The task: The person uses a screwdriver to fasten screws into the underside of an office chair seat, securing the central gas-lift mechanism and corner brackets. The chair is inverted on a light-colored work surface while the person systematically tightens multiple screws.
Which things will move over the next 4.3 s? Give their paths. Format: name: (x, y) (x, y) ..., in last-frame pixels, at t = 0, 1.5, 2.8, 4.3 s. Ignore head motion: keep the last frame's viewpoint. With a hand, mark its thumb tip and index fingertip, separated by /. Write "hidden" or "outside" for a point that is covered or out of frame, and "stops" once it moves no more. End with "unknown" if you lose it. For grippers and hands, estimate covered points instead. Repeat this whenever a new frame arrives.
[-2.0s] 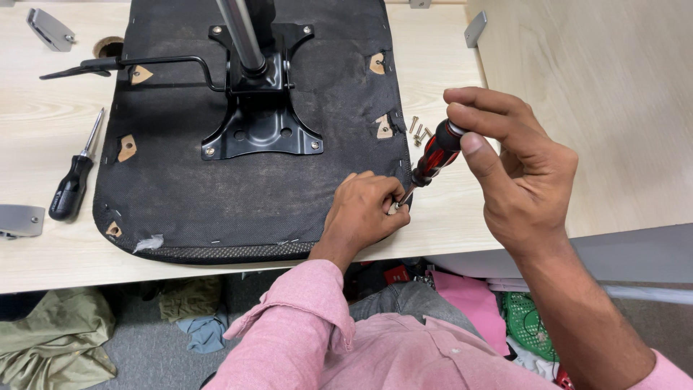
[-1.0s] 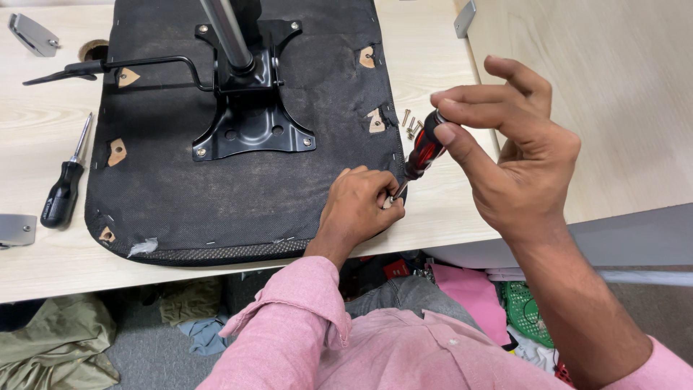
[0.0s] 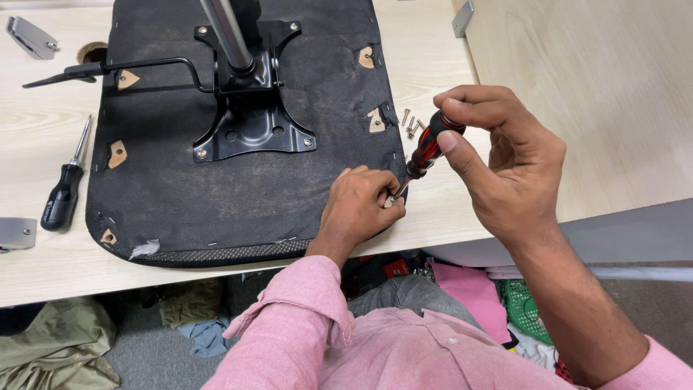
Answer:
right hand: (442, 138)/(449, 121) (453, 135)/(454, 115) (433, 139)/(432, 102) (467, 139)/(454, 118)

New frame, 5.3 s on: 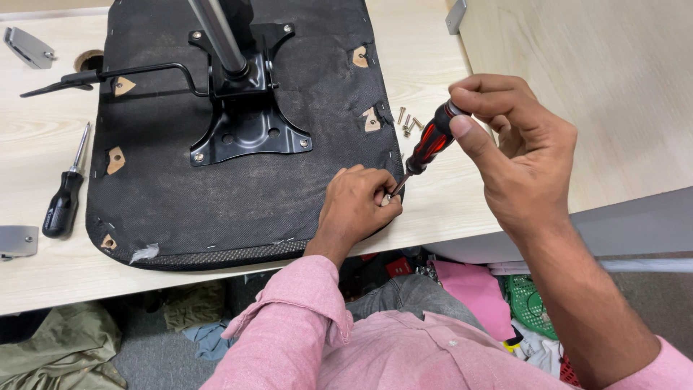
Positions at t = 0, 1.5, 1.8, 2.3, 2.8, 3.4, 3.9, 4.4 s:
red and black screwdriver: (429, 146) (421, 149) (415, 159) (420, 157) (422, 158) (417, 154) (432, 152) (410, 161)
right hand: (456, 124)/(459, 105) (448, 139)/(447, 126) (416, 137)/(432, 127) (422, 132)/(434, 121) (431, 135)/(444, 121) (430, 141)/(435, 126) (438, 130)/(455, 113) (411, 151)/(414, 114)

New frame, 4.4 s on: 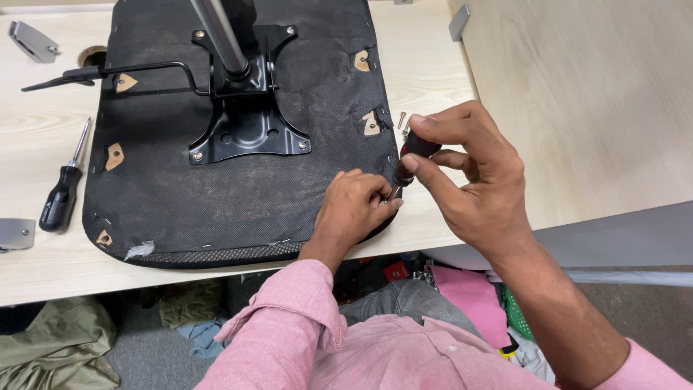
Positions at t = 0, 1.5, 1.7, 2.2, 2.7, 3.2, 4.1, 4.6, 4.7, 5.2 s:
red and black screwdriver: (407, 166) (423, 161) (427, 166) (413, 174) (409, 181) (406, 184) (418, 163) (431, 157) (429, 154) (418, 160)
right hand: (408, 156)/(411, 120) (449, 65)/(471, 123) (467, 67)/(481, 130) (434, 77)/(450, 142) (411, 149)/(462, 158) (399, 152)/(448, 160) (430, 152)/(416, 119) (431, 169)/(435, 109) (427, 160)/(433, 103) (430, 164)/(411, 104)

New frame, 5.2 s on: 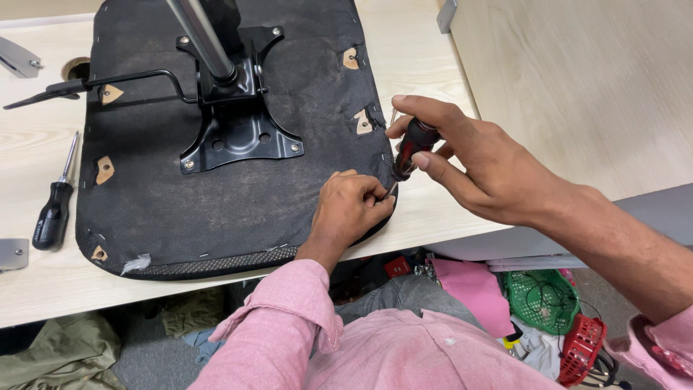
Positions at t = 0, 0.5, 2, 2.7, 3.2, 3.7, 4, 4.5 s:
right hand: (420, 159)/(398, 100) (410, 160)/(398, 107) (413, 137)/(399, 91) (402, 152)/(390, 108) (396, 155)/(390, 116) (403, 152)/(405, 117) (398, 150)/(404, 113) (423, 139)/(407, 74)

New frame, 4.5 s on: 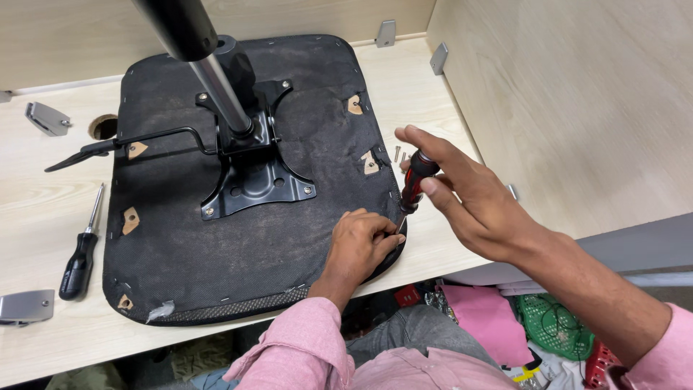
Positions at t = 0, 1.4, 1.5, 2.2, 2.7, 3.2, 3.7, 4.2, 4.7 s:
red and black screwdriver: (413, 191) (416, 195) (413, 197) (410, 195) (424, 196) (427, 202) (427, 210) (428, 205) (436, 198)
left hand: (401, 240)/(393, 234) (399, 240)/(394, 233) (399, 241)/(395, 233) (399, 242)/(395, 234) (400, 240)/(398, 232) (398, 244)/(394, 235) (399, 242)/(395, 239) (397, 242)/(395, 233) (382, 221)/(380, 216)
right hand: (427, 182)/(410, 128) (407, 198)/(416, 154) (402, 202)/(413, 158) (413, 199)/(411, 158) (408, 201)/(428, 155) (413, 201)/(440, 155) (413, 223)/(439, 170) (421, 216)/(441, 162) (429, 207)/(444, 171)

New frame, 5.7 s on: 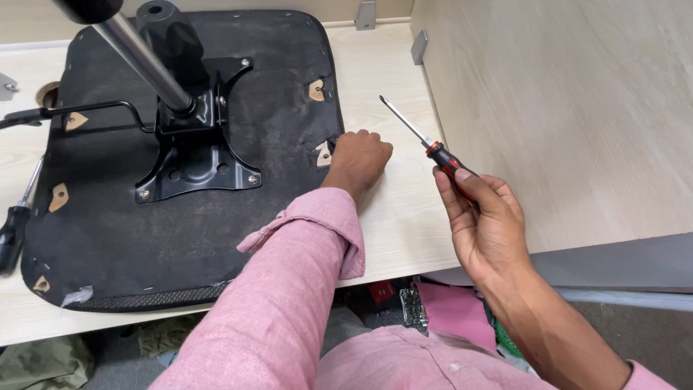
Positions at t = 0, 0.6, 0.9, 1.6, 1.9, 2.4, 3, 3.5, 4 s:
red and black screwdriver: (442, 157) (439, 152) (430, 152) (413, 153) (402, 152) (388, 147) (386, 157) (381, 114) (347, 116)
small metal screw: hidden hidden (323, 142) (328, 151) (330, 155) (329, 157) (326, 156) stops
left hand: (372, 159)/(375, 160) (373, 151)/(374, 142) (333, 146)/(331, 136) (323, 148)/(331, 141) (332, 158)/(333, 143) (339, 162)/(332, 152) (329, 157)/(331, 142) (333, 162)/(319, 141) (330, 159)/(325, 145)
right hand: (463, 175)/(474, 176) (462, 167)/(469, 169) (454, 168)/(464, 170) (438, 169)/(452, 167) (426, 164)/(439, 164) (412, 158)/(424, 157) (409, 166)/(421, 162) (394, 96)/(431, 67) (343, 95)/(363, 61)

